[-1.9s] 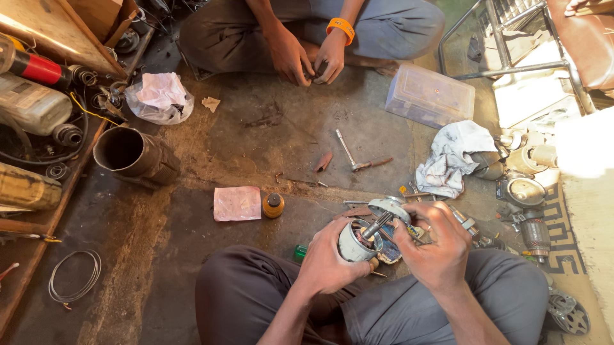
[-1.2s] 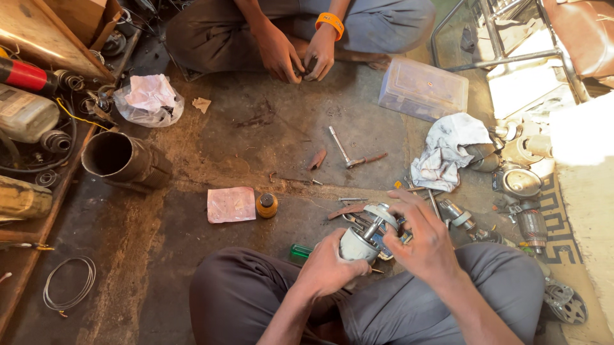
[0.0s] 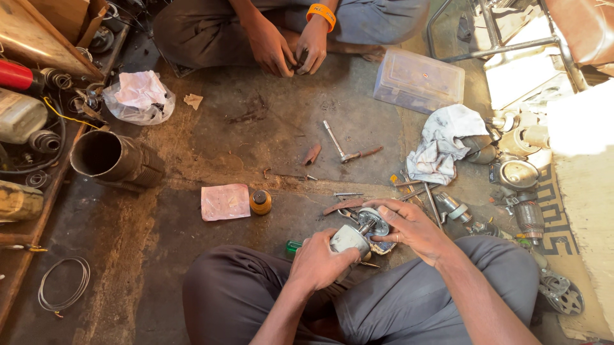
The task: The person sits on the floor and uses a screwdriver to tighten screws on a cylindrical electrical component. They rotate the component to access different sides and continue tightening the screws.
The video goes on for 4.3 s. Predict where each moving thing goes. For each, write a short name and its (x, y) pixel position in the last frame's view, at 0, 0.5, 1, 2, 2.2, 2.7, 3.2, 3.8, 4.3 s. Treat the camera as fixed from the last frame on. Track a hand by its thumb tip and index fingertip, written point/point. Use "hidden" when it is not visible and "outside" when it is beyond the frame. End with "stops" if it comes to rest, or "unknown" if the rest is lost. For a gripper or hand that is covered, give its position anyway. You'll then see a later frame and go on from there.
gray cylindrical starter motor: (351, 241) (351, 242) (340, 260) (340, 262) (341, 263) (340, 263) (342, 262) (342, 262) (347, 261)
left hand: (356, 255)/(344, 241) (354, 260)/(349, 241) (334, 279)/(348, 256) (340, 259)/(343, 248) (341, 252)/(347, 251) (336, 240)/(346, 249) (335, 225)/(350, 246) (331, 224)/(349, 246) (338, 221)/(353, 247)
right hand: (381, 208)/(364, 209) (387, 214)/(370, 208) (392, 251)/(372, 228) (400, 254)/(373, 224) (403, 254)/(377, 225) (403, 256)/(375, 224) (405, 247)/(379, 216) (403, 247)/(379, 219) (392, 255)/(370, 223)

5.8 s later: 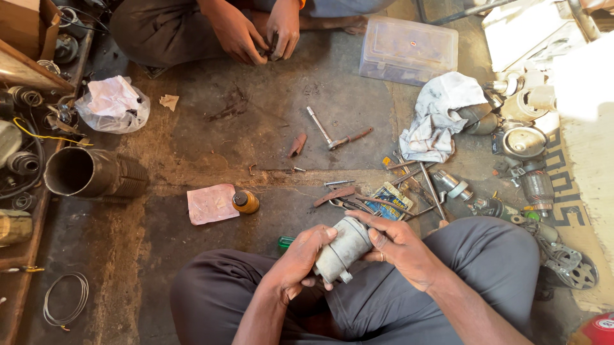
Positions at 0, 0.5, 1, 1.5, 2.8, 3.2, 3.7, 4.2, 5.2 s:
gray cylindrical starter motor: (342, 249) (346, 250) (324, 242) (253, 238) (286, 233) (298, 228) (299, 226) (296, 227) (285, 222)
long steel bolt: (339, 182) (339, 182) (339, 182) (339, 182) (313, 157) (319, 221) (288, 245) (292, 238) (291, 228)
left hand: (331, 229)/(341, 242) (346, 257)/(355, 224) (323, 261)/(336, 214) (249, 268)/(260, 205) (285, 260)/(300, 202) (296, 253)/(308, 200) (299, 250)/(309, 197) (291, 251)/(305, 198) (286, 244)/(290, 193)
right hand: (368, 232)/(348, 216) (372, 245)/(367, 197) (392, 208)/(392, 165) (368, 181)/(366, 166) (335, 144)/(335, 130) (355, 203)/(352, 186) (327, 247)/(320, 231) (318, 234)/(308, 221) (322, 232)/(308, 218)

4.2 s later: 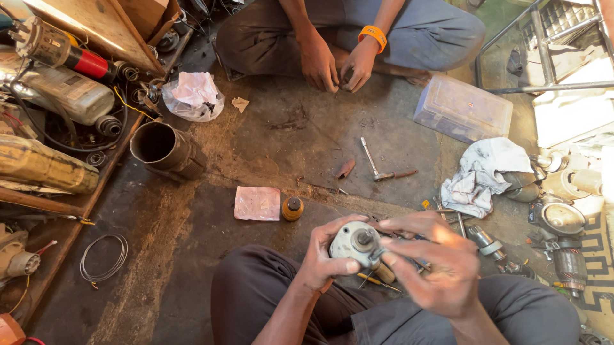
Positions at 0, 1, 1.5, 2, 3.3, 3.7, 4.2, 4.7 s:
long steel bolt: (377, 253) (368, 244) (379, 255) (375, 254) (381, 252) (378, 250) stops
left hand: (352, 267)/(366, 220) (347, 259)/(352, 213) (361, 275)/(361, 221) (360, 273)/(358, 220) (365, 272)/(361, 220) (362, 271)/(358, 218) stops
right hand: (388, 256)/(383, 241) (385, 255)/(377, 239) (385, 267)/(383, 253) (379, 265)/(380, 254) (378, 263)/(381, 254) (379, 261)/(376, 244) (378, 257)/(378, 245) (426, 222)/(419, 211)

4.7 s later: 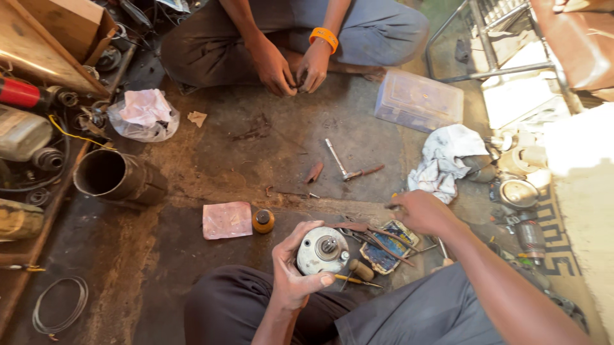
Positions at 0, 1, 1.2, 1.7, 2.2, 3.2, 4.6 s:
gray cylindrical starter motor: (322, 252) (316, 251) (319, 253) (319, 251) (335, 254) (336, 263) (338, 255)
long steel bolt: (407, 202) (407, 202) (407, 202) (406, 202) (365, 237) hidden hidden
left hand: (330, 278)/(324, 224) (322, 275)/(315, 222) (327, 278)/(320, 224) (326, 275)/(321, 223) (353, 281)/(342, 225) (356, 291)/(347, 235) (356, 283)/(347, 227)
right hand: (393, 217)/(386, 207) (404, 232)/(418, 223) (405, 229)/(415, 223) (416, 200)/(418, 200) (418, 233)/(413, 219) (353, 259)/(353, 244) (345, 255)/(341, 238)

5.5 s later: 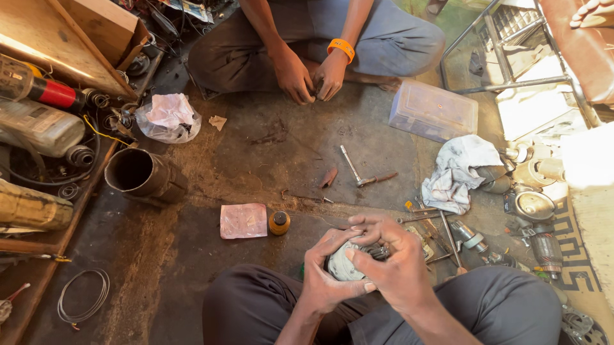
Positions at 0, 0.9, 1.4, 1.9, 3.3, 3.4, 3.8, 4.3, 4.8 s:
gray cylindrical starter motor: (349, 262) (354, 262) (370, 269) (387, 280) (322, 251) (320, 248) (310, 239) (290, 234) (291, 235)
long steel bolt: hidden hidden hidden hidden (343, 246) (340, 243) (330, 233) (305, 226) (307, 228)
long steel bolt: hidden hidden hidden hidden (307, 239) (305, 237) (294, 228) (269, 222) (272, 223)
white stained rag: (458, 172) (458, 172) (458, 172) (458, 172) (452, 183) (452, 181) (453, 181) (460, 185) (460, 181)
left hand: (370, 287)/(361, 233) (376, 287)/(363, 231) (389, 301)/(381, 242) (410, 313)/(399, 246) (338, 269)/(316, 225) (337, 266)/(314, 222) (330, 257)/(303, 213) (306, 249)/(284, 211) (307, 253)/(285, 211)
right hand: (350, 254)/(356, 243) (354, 257)/(356, 244) (378, 263)/(374, 253) (393, 267)/(397, 259) (475, 152)/(481, 150) (476, 161)/(479, 159) (479, 162)/(493, 158) (491, 165)/(503, 167) (502, 164)/(510, 142)

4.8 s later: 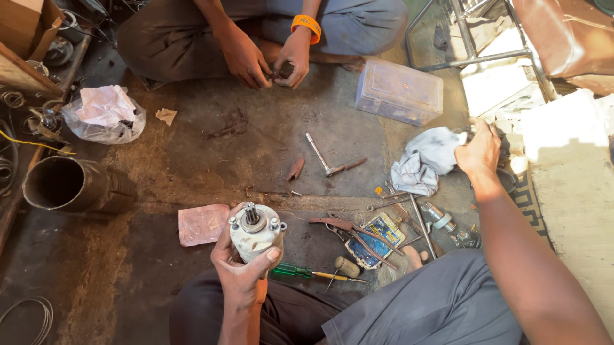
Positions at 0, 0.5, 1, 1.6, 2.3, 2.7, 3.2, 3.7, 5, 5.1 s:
gray cylindrical starter motor: (256, 233) (273, 229) (281, 223) (319, 240) (351, 266) (354, 271) (359, 274) (361, 275) (356, 266) (355, 264)
ratchet wrench with extension: (328, 171) (328, 171) (348, 145) (388, 193) (466, 227) (441, 227) (416, 247) (406, 254) (392, 254) (388, 253)
left hand: (275, 251)/(248, 206) (287, 248)/(276, 213) (291, 239)/(286, 209) (331, 266)/(324, 214) (368, 297)/(366, 244) (370, 305)/(368, 246) (369, 308)/(371, 251) (367, 306)/(370, 252) (365, 287)/(359, 238) (363, 285)/(356, 238)
right hand: (464, 141)/(471, 119) (342, 177)/(333, 166) (348, 152)/(344, 150) (397, 203)/(385, 193) (447, 240)/(450, 229) (418, 243)/(424, 230) (439, 258)/(419, 240) (434, 264)/(422, 240) (436, 264)/(425, 242) (425, 258)/(417, 244)

